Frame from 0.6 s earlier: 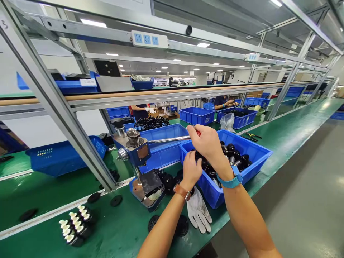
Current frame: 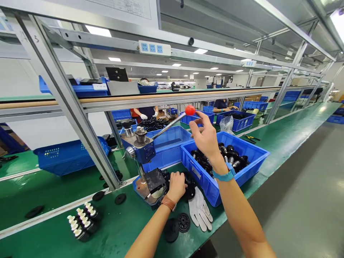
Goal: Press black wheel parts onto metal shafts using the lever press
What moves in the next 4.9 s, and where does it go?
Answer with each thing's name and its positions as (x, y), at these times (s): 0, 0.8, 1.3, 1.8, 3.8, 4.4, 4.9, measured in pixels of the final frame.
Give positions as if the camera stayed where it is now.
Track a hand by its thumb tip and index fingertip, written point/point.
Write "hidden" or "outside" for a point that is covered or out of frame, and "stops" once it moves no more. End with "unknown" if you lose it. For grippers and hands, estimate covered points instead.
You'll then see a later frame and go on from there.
blue bin full of wheel assemblies: (228, 162) (228, 162) (222, 163) (221, 162) (219, 137) (215, 136) (214, 137)
pile of black wheel assemblies: (183, 186) (178, 184) (185, 187) (185, 188) (189, 181) (185, 182) (182, 186)
left hand: (185, 184)/(184, 180) (187, 188)/(189, 181) (187, 189)/(187, 184) (187, 190)/(186, 186) (187, 193)/(185, 186) (188, 192)/(188, 186) (189, 192)/(188, 187)
right hand: (191, 122)/(194, 115) (195, 185)/(188, 178) (205, 176)/(206, 170) (208, 172)/(210, 176) (230, 138)/(229, 142) (217, 132)/(218, 129) (185, 149)/(189, 148)

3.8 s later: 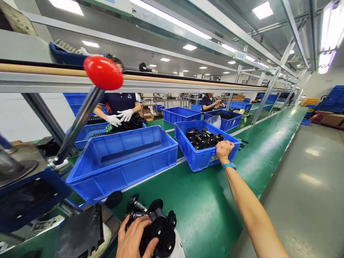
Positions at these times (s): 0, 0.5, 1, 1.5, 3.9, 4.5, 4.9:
empty blue plastic bin: (126, 159) (126, 159) (136, 163) (135, 174) (134, 179) stops
handful of black wheel assemblies: hidden hidden hidden hidden hidden (174, 141) (192, 217)
pile of black wheel assemblies: (153, 226) (158, 224) (158, 225) (159, 229) (160, 239) (160, 239) (152, 244)
left hand: (155, 238)/(151, 226) (155, 239)/(156, 229) (156, 238)/(156, 230) (155, 241)/(153, 236) (157, 256)/(153, 253) (154, 254)/(151, 252) outside
right hand: (218, 144)/(217, 149) (202, 137)/(205, 133) (159, 162)/(166, 159) (148, 190)/(153, 187) unknown

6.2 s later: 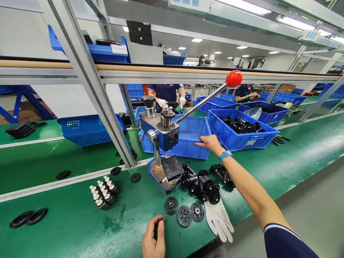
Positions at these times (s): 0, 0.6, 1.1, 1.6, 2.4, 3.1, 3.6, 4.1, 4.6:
steel press lever with red knob: (207, 100) (207, 100) (207, 100) (207, 100) (207, 100) (207, 100) (209, 118) (211, 140) (205, 137)
handful of black wheel assemblies: (223, 175) (218, 173) (231, 177) (231, 177) (231, 177) hidden hidden hidden hidden
pile of black wheel assemblies: (200, 184) (200, 184) (204, 177) (206, 176) (206, 168) stops
black wheel on metal shaft: hidden hidden hidden hidden hidden (183, 174) (169, 160) (169, 161) (166, 160)
left hand: (162, 220)/(162, 219) (171, 216)/(168, 217) (195, 174)/(196, 174) (204, 171)/(199, 170) (196, 166)/(194, 165) (186, 170)/(185, 166) (170, 159)/(169, 152) (170, 159)/(170, 153) (169, 158)/(166, 154)
right hand: (196, 144)/(202, 144) (211, 172)/(211, 165) (202, 184)/(204, 167) (199, 182)/(204, 168) (201, 175)/(205, 158) (209, 154)/(216, 141) (230, 92)/(226, 99) (232, 134)/(227, 142) (235, 128)/(226, 137)

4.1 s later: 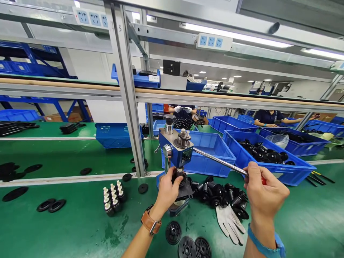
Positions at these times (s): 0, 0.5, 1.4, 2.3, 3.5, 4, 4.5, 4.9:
steel press lever with red knob: (226, 163) (219, 159) (216, 123) (216, 123) (216, 123) (216, 123) (215, 127) (224, 161)
black wheel on metal shaft: (179, 177) (176, 175) (269, 156) hidden hidden hidden hidden hidden
black wheel on metal shaft: hidden hidden hidden hidden (237, 201) (224, 207) (179, 175) (180, 174)
left hand: (180, 175)/(181, 169) (180, 174)/(177, 169) (208, 213)/(209, 203) (212, 217)/(213, 207) (245, 206)/(243, 201) (228, 211)/(225, 200) (184, 177)/(181, 174) (185, 175)/(180, 175)
right hand: (250, 162)/(244, 169) (253, 156)/(243, 164) (270, 146)/(266, 152) (232, 177)/(230, 177) (254, 202)/(244, 204) unknown

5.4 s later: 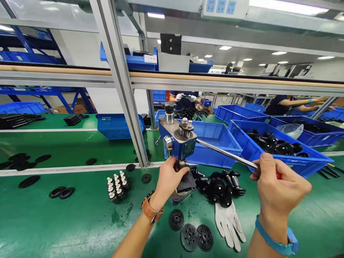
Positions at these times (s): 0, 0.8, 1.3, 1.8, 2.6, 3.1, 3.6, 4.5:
steel press lever with red knob: (228, 155) (237, 154) (234, 113) stops
black wheel on metal shaft: (181, 168) (179, 169) (236, 198) hidden hidden hidden hidden hidden
black wheel on metal shaft: hidden hidden hidden (217, 185) (210, 186) (210, 188) (200, 211) (179, 234)
left hand: (186, 168)/(178, 171) (187, 170)/(181, 171) (220, 202)/(217, 196) (219, 189)/(217, 178) (212, 184)/(210, 178) (216, 190)/(213, 180) (212, 227)/(201, 199) (182, 246)/(177, 228)
right hand: (263, 153)/(255, 161) (266, 163)/(262, 156) (232, 190)/(234, 184) (253, 158)/(253, 155) (224, 189)/(221, 180) (217, 188)/(212, 176) (218, 194)/(206, 186) (177, 256)/(169, 255)

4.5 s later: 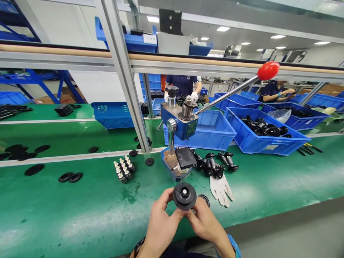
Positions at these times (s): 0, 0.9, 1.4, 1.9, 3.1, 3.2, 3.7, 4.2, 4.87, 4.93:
steel press lever with red knob: (234, 92) (234, 92) (234, 92) hidden (227, 134) (226, 132) (234, 91) stops
black wheel on metal shaft: (184, 196) (184, 196) (177, 176) (182, 148) (183, 148) (181, 147) (180, 185) (178, 196) (180, 195) (182, 195)
left hand: (188, 202)/(183, 193) (188, 200)/(182, 192) (179, 182)/(179, 178) (187, 148)/(183, 150) (187, 147)/(180, 150) (187, 147)/(181, 150) (175, 193)/(178, 186) (173, 206)/(176, 201) (177, 203)/(179, 207) (179, 202)/(182, 207)
right hand: (185, 208)/(177, 210) (182, 208)/(178, 210) (190, 193)/(187, 186) unknown

